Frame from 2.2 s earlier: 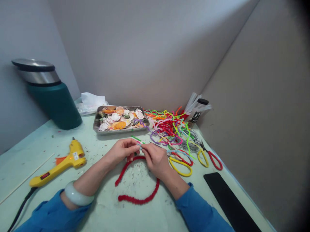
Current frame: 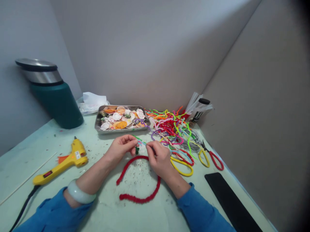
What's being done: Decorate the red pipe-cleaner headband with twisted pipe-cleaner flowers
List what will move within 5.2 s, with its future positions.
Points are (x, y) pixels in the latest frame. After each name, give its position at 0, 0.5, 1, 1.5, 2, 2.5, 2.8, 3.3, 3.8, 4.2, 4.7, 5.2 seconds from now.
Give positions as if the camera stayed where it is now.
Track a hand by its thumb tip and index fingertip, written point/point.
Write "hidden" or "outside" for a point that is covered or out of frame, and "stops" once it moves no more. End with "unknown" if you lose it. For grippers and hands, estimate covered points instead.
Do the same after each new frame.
light blue pipe cleaner: (143, 143) (143, 147) (142, 147) (143, 148) (144, 146) (143, 142) (143, 134) (163, 138) (163, 137) (157, 142) (156, 140) (145, 141)
left hand: (138, 141)/(137, 143) (144, 147)/(142, 149) (143, 144)/(140, 147) (143, 146)/(142, 146) (144, 146)/(140, 146) (137, 141)/(135, 140) (133, 135)/(137, 134) (148, 155)/(152, 149) (144, 146)/(144, 150) (140, 139)/(139, 142) (139, 140)/(141, 144) (143, 142)/(143, 145)
right hand: (149, 147)/(146, 149) (146, 148)/(142, 149) (143, 150)/(142, 148) (145, 148)/(143, 150) (148, 147)/(145, 147) (147, 147)/(145, 145) (152, 142)/(149, 141) (169, 129)/(170, 128) (174, 129)/(171, 130) (157, 135)/(153, 144) (165, 131)/(154, 137) (155, 142)/(151, 128)

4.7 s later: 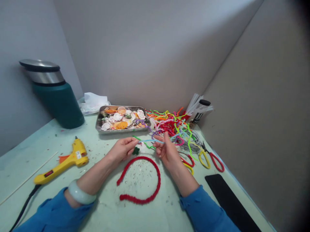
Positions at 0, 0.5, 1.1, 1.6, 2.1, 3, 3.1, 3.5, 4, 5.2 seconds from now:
light blue pipe cleaner: (157, 141) (146, 142) (145, 146) stops
left hand: (140, 140)/(141, 144) (143, 143)/(143, 146) (144, 148)/(146, 147) (143, 148)/(143, 152) (144, 152)/(141, 152) (142, 147)/(139, 149) (142, 147)/(140, 148) (142, 145)/(139, 148) (142, 145)/(138, 149) (143, 146)/(143, 147)
right hand: (166, 132)/(155, 137) (156, 142)/(152, 129) (150, 146)/(147, 144) (148, 147)/(146, 146) (148, 148)/(146, 147) (144, 152)/(141, 146) (143, 153)/(140, 145) (144, 151)/(142, 145) (144, 150)/(143, 148) (145, 150)/(144, 150)

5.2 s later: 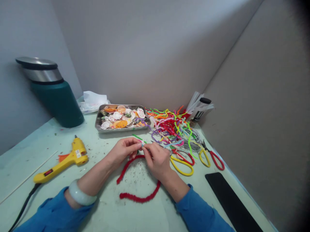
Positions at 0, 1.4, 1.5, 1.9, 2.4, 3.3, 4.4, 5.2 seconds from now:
left hand: (143, 144)/(142, 146) (141, 144)/(142, 145) (142, 144)/(142, 145) (143, 146)/(143, 146) (143, 151)/(143, 152) (143, 146)/(141, 147) (142, 142)/(142, 142) (142, 141)/(142, 144)

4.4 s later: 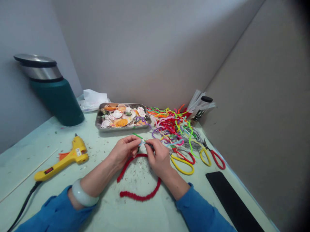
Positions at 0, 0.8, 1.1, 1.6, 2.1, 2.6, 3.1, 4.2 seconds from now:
light blue pipe cleaner: (143, 142) (143, 143) (141, 146) (143, 145) (143, 149) (141, 155) (143, 155) (145, 145)
left hand: (142, 140)/(142, 141) (142, 140)/(143, 143) (143, 141)/(142, 145) (143, 144)/(144, 145) (142, 144)/(142, 148) (143, 150)/(140, 155) (145, 152)/(140, 156) (146, 147)/(142, 152)
right hand: (148, 146)/(145, 144) (147, 147)/(144, 147) (145, 149)/(142, 150) (146, 148)/(144, 148) (147, 150)/(143, 151) (144, 154)/(144, 156) (144, 155)/(146, 154) (148, 145)/(146, 147)

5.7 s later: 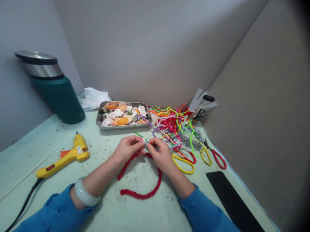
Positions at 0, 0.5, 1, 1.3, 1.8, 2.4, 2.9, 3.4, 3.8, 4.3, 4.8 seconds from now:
light blue pipe cleaner: (146, 143) (146, 143) (145, 142) (144, 142) (144, 144) (143, 149) (142, 151) stops
left hand: (148, 143)/(144, 145) (146, 142)/(143, 143) (146, 141)/(144, 143) (144, 140)/(143, 143) (145, 142)/(144, 142) (146, 149)/(142, 152) (146, 149)/(141, 152) (145, 151)/(142, 154) (145, 148)/(141, 155) (145, 146)/(141, 152) (146, 149)/(141, 155)
right hand: (147, 144)/(147, 147) (149, 142)/(147, 146) (145, 146)/(144, 146) (145, 147)/(144, 146) (148, 147)/(145, 147) stops

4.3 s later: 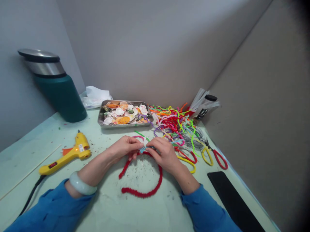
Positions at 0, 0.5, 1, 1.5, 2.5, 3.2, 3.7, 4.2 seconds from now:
left hand: (146, 144)/(142, 151) (147, 148)/(143, 154) (146, 149)/(144, 154) (147, 151)/(145, 157) (147, 149)/(145, 155) (144, 145)/(143, 149) (147, 143)/(145, 147) (145, 142)/(144, 147)

